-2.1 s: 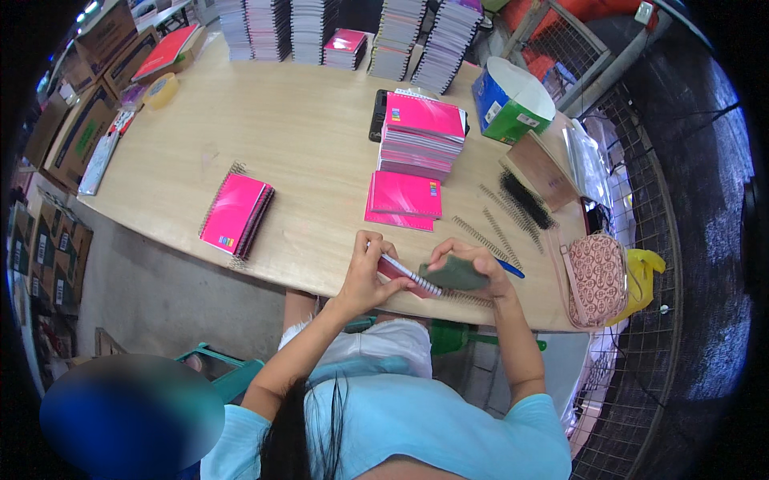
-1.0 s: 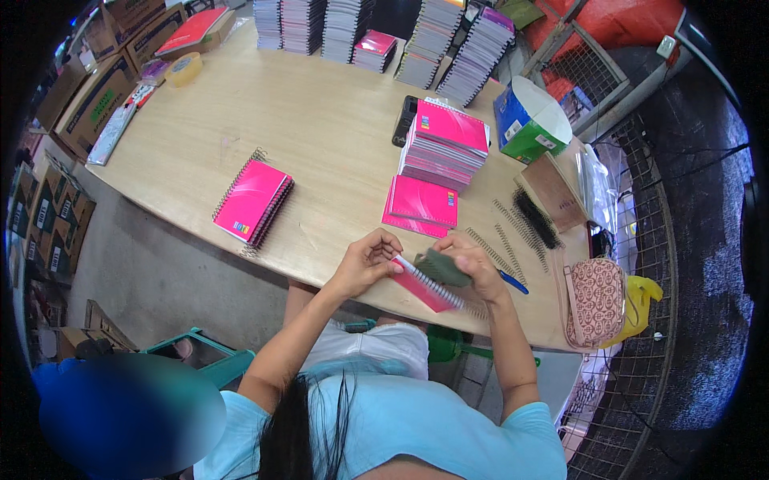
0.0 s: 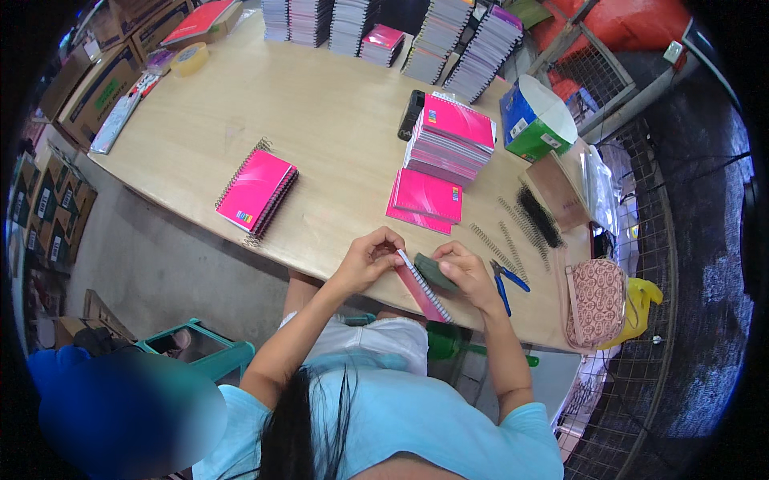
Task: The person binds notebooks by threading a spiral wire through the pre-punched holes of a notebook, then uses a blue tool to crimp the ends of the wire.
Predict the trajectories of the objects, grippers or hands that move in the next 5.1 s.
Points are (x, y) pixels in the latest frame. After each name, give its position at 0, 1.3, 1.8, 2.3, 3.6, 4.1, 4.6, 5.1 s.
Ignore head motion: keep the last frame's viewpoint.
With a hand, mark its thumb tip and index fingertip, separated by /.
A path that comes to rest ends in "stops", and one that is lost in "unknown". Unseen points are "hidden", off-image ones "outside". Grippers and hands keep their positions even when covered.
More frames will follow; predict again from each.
dark green rubber pad: (435, 271) (451, 252) stops
black spiral wire: (424, 288) (435, 270) (432, 269) (431, 267) (429, 272) (428, 272) (435, 285) (428, 283)
left hand: (401, 260)/(398, 251) (416, 267)/(413, 255) (420, 267)/(415, 256) (416, 264)/(415, 250) (418, 274)/(415, 252) (418, 274)/(415, 249) (408, 270)/(405, 235) (405, 264)/(399, 227)
right hand: (446, 265)/(437, 266) (431, 282)/(437, 265) (428, 275)/(433, 268) (433, 275)/(440, 265) (423, 283)/(431, 269) (428, 282)/(437, 263) (492, 286)/(511, 266) (495, 287)/(517, 272)

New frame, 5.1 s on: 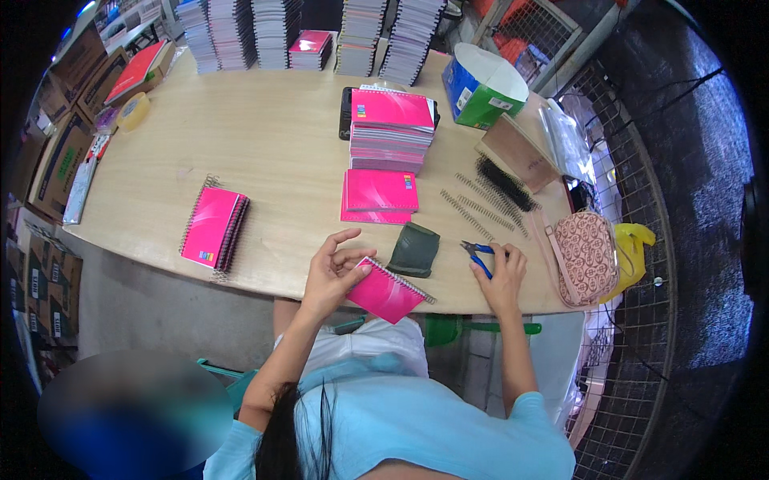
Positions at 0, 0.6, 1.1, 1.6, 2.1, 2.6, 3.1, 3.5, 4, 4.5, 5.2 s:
pink notebook: (386, 293) (390, 294) (390, 292) (217, 237) (212, 226) stops
pink notebook: (382, 191) (382, 191) (382, 191) (382, 191) (382, 191) (395, 205) (400, 201) (366, 253) stops
dark green rubber pad: (413, 250) (413, 250) (413, 250) (413, 250) (413, 250) (451, 251) (446, 243) stops
blue-handled pliers: (477, 254) (410, 260) (390, 271) (478, 261) (484, 255) stops
black spiral wire: (400, 280) (406, 280) (394, 272) (281, 243) (194, 217) stops
black spiral wire: (466, 214) (466, 214) (466, 214) (466, 214) (466, 214) (466, 214) (468, 204) (452, 218) (410, 253) (404, 260) (385, 261)
left hand: (370, 267)/(357, 230) (377, 269)/(365, 231) (368, 266)/(359, 241) (240, 191)/(243, 191) (270, 188)/(279, 169) (409, 205)/(422, 210) (419, 184)/(432, 182) (336, 254)/(356, 241) (340, 250)/(356, 241) stops
right hand: (474, 267)/(495, 247) (424, 267)/(421, 235) (409, 279)/(408, 261) (482, 266)/(490, 248) (437, 287)/(440, 257) (462, 286)/(466, 264) (470, 207)/(472, 200) (454, 246)/(445, 229) (417, 262)/(413, 249) (418, 264)/(416, 256) (401, 270)/(407, 256)

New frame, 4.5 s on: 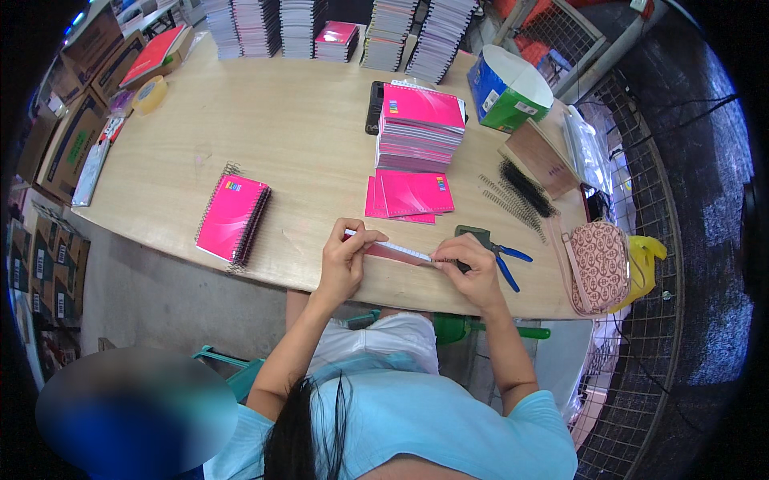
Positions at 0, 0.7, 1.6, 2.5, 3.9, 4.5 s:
pink notebook: (390, 251) (389, 252) (398, 263) (410, 270) (408, 274) (412, 277)
dark green rubber pad: (472, 236) (472, 236) (447, 260) (450, 258) (436, 219) (438, 217)
blue-handled pliers: (505, 258) (505, 258) (505, 258) (505, 258) (505, 258) (448, 254)
black spiral wire: (447, 262) (429, 260) (450, 292) (444, 282) (425, 265) (429, 263)
left hand: (364, 244)/(381, 236) (364, 247)/(382, 238) (411, 275)/(389, 248) (415, 275)/(395, 245) (386, 256)/(376, 220) (393, 257)/(376, 217)
right hand: (440, 263)/(439, 255) (423, 268)/(430, 255) (451, 278)/(443, 263) (465, 254)/(440, 247) (457, 264)/(463, 219) (453, 259)/(458, 226)

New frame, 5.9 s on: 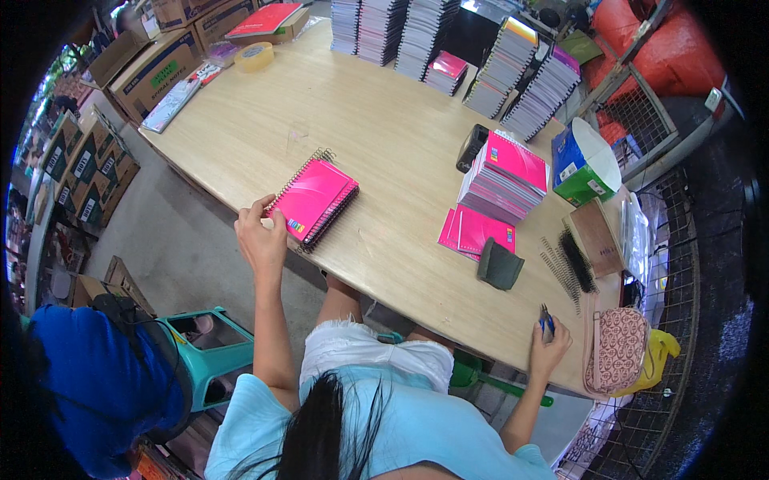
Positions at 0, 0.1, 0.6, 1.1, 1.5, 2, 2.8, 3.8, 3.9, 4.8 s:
pink notebook: (485, 230) (485, 230) (485, 230) (500, 261) (497, 258) (483, 248) (478, 260) (466, 276) stops
dark green rubber pad: (500, 264) (500, 264) (526, 297) (562, 308) (567, 312) stops
blue-handled pliers: (547, 322) (543, 321) (566, 326) stops
black spiral wire: hidden hidden hidden hidden hidden hidden (572, 259) (513, 287) (510, 286) (502, 291)
left hand: (275, 212)/(272, 198) (277, 212)/(270, 196) (494, 245)/(510, 237) (502, 261)/(525, 266) (504, 262)/(518, 272) (501, 250)/(505, 254) (442, 251)/(465, 236) (453, 271)/(454, 260) stops
right hand: (538, 328)/(553, 318) (536, 326)/(554, 314) (517, 315)/(523, 307) (549, 328)/(555, 324) (553, 325)/(559, 321) (549, 324)/(554, 320) (574, 264)/(577, 252) (511, 289)/(509, 277) (507, 289)/(505, 279) (494, 295)/(497, 285)

